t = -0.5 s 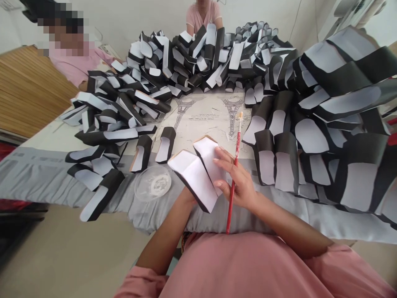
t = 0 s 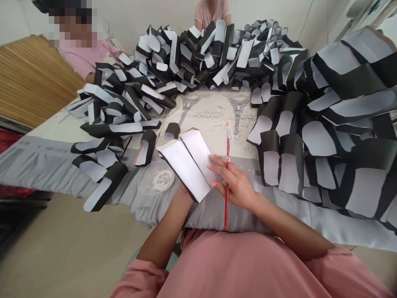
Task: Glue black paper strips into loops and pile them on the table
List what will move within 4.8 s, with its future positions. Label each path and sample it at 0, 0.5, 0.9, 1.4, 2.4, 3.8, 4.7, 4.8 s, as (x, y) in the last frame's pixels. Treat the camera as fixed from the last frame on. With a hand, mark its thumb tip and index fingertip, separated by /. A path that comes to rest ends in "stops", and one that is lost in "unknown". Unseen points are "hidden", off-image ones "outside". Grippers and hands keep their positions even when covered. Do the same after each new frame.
red glue brush: (228, 175) (230, 172) (243, 165) (218, 171) (214, 163) (209, 172) (209, 180) (208, 180)
black and white paper slipper: hidden (184, 167) (204, 159) (201, 147) (210, 161) (212, 163) (216, 162) (216, 159)
black and white paper slipper: (201, 156) (200, 155) (202, 142) (222, 153) (221, 171) (223, 177) (229, 174) (229, 173)
right hand: (211, 184)/(207, 168) (212, 183)/(208, 168) (220, 178)/(219, 165) (205, 188)/(207, 178) (213, 163)/(211, 168) (205, 172)/(207, 176) (206, 177)/(209, 179) (204, 177)/(207, 180)

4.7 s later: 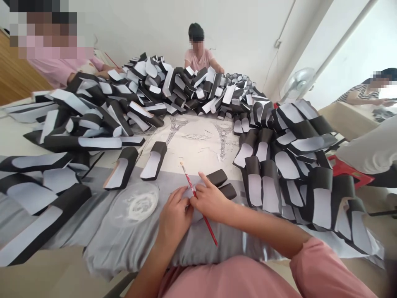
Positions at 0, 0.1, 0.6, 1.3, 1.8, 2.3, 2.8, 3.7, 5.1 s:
red glue brush: (198, 203) (198, 203) (225, 152) (224, 137) (228, 142) (234, 146) (235, 147) (234, 144) (184, 152)
black and white paper slipper: (207, 184) (208, 181) (222, 145) (219, 133) (221, 136) (227, 140) stops
black and white paper slipper: (218, 195) (220, 194) (239, 152) (230, 136) (233, 138) (238, 141) (238, 141) (238, 139) (236, 139)
left hand: (187, 201)/(191, 205) (187, 202)/(191, 204) (191, 204)/(195, 204) (197, 202)/(201, 203) (197, 203)/(201, 203) (198, 203)/(202, 203) (199, 202)/(203, 203) (198, 203)/(202, 204) (196, 204)/(199, 205)
right hand: (195, 199)/(198, 201) (194, 199)/(197, 202) (225, 152)/(224, 160) (224, 137)/(223, 141) (229, 140)/(226, 144) (235, 143)/(231, 146) (235, 143)/(233, 147) (236, 141)/(232, 145) (174, 151)/(173, 146)

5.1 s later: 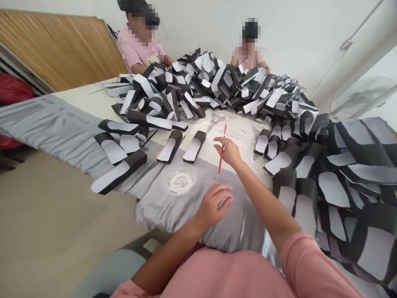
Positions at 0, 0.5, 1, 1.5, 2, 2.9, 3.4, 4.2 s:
red glue brush: (222, 147) (239, 151) (240, 150) (241, 149) (244, 148) (226, 149) (226, 150) (238, 144)
black and white paper slipper: hidden hidden hidden (206, 100) (225, 127) (227, 135) (227, 136) (241, 129)
left hand: (230, 197)/(232, 199) (213, 163)/(219, 159) (189, 96)/(190, 97) (197, 106)/(196, 104) (217, 134)/(213, 135) unknown
right hand: (215, 144)/(214, 140) (239, 142)/(234, 138) (240, 142)/(234, 139) (241, 142)/(234, 141) (243, 142)/(241, 139) (227, 148)/(221, 144) (226, 148)/(220, 147) (238, 145)/(231, 142)

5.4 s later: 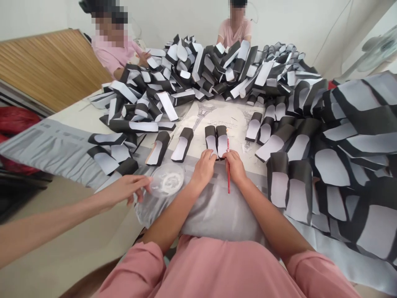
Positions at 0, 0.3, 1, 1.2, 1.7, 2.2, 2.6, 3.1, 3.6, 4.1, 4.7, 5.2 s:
red glue brush: (228, 164) (228, 163) (227, 161) (228, 162) (240, 161) (196, 98) (189, 104) (188, 103) (202, 103) (250, 138) (252, 142) (247, 142)
black and white paper slipper: (211, 141) (210, 141) (211, 141) (211, 140) (211, 140) (209, 143) (210, 144) (210, 145) (211, 142) (210, 141) (205, 139) (198, 133)
left hand: (210, 159)/(216, 160) (209, 159)/(216, 159) (207, 156)/(215, 155) (208, 152)/(214, 151) (215, 150)/(215, 144) (213, 149)/(211, 141) (213, 148)/(211, 141) (214, 149)/(212, 141) (215, 151)/(215, 143) (214, 158)/(214, 145) (208, 150)/(207, 140) (203, 146)/(194, 134)
right hand: (226, 160)/(220, 159) (226, 161)/(219, 159) (225, 159)/(219, 158) (227, 158)/(220, 156) (235, 149)/(227, 141) (186, 101)/(188, 108) (181, 109)/(184, 113) (180, 107)/(183, 113) (190, 92)/(187, 102) (241, 127)/(240, 129) (243, 133)/(240, 136) (241, 133)/(237, 138)

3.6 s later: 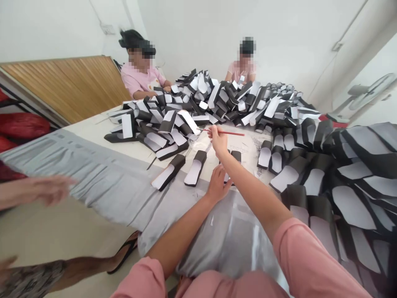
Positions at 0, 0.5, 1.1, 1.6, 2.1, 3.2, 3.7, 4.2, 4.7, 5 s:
red glue brush: (222, 132) (270, 171) (271, 174) (266, 173) (279, 179) (258, 180) (257, 180) (264, 181) (285, 174) (282, 133)
black and white paper slipper: (225, 167) (222, 165) (217, 163) (211, 157) (213, 158) (212, 157) (213, 157) (213, 157) (215, 165) (215, 165)
left hand: (231, 179)/(231, 170) (227, 185)/(228, 171) (222, 176)/(222, 166) (218, 172)/(211, 159) (206, 164)/(210, 164) (218, 172)/(212, 158) (218, 173)/(214, 158) (218, 173)/(215, 158) (234, 185)/(235, 178) (232, 186)/(235, 186)
right hand: (214, 124)/(209, 130) (262, 160)/(260, 161) (263, 164)/(258, 166) (260, 165)/(255, 168) (275, 169)/(269, 165) (243, 172)/(241, 174) (243, 172)/(239, 174) (249, 170)/(246, 172) (269, 162)/(263, 161) (247, 142)/(241, 142)

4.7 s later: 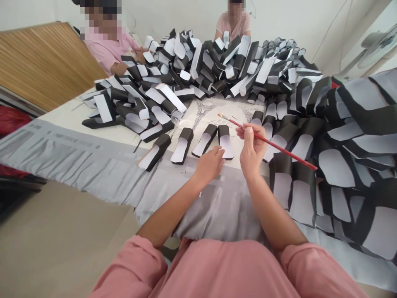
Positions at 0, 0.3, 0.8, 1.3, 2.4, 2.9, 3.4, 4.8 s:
red glue brush: (265, 140) (261, 89) (196, 100) (193, 101) (190, 110) (225, 157) (223, 165) (222, 166)
left hand: (221, 159)/(222, 152) (220, 161)/(224, 160) (218, 160)/(224, 161) (220, 160)/(224, 161) (220, 160)/(223, 161) (212, 158)/(216, 148) (203, 159)/(205, 156) (209, 158)/(214, 158)
right hand: (249, 128)/(243, 128) (221, 106)/(218, 108) (201, 123)/(204, 124) (201, 125)/(205, 124) (199, 128)/(203, 128) (217, 149)/(215, 149) (222, 159)/(218, 159) (219, 162)/(215, 163)

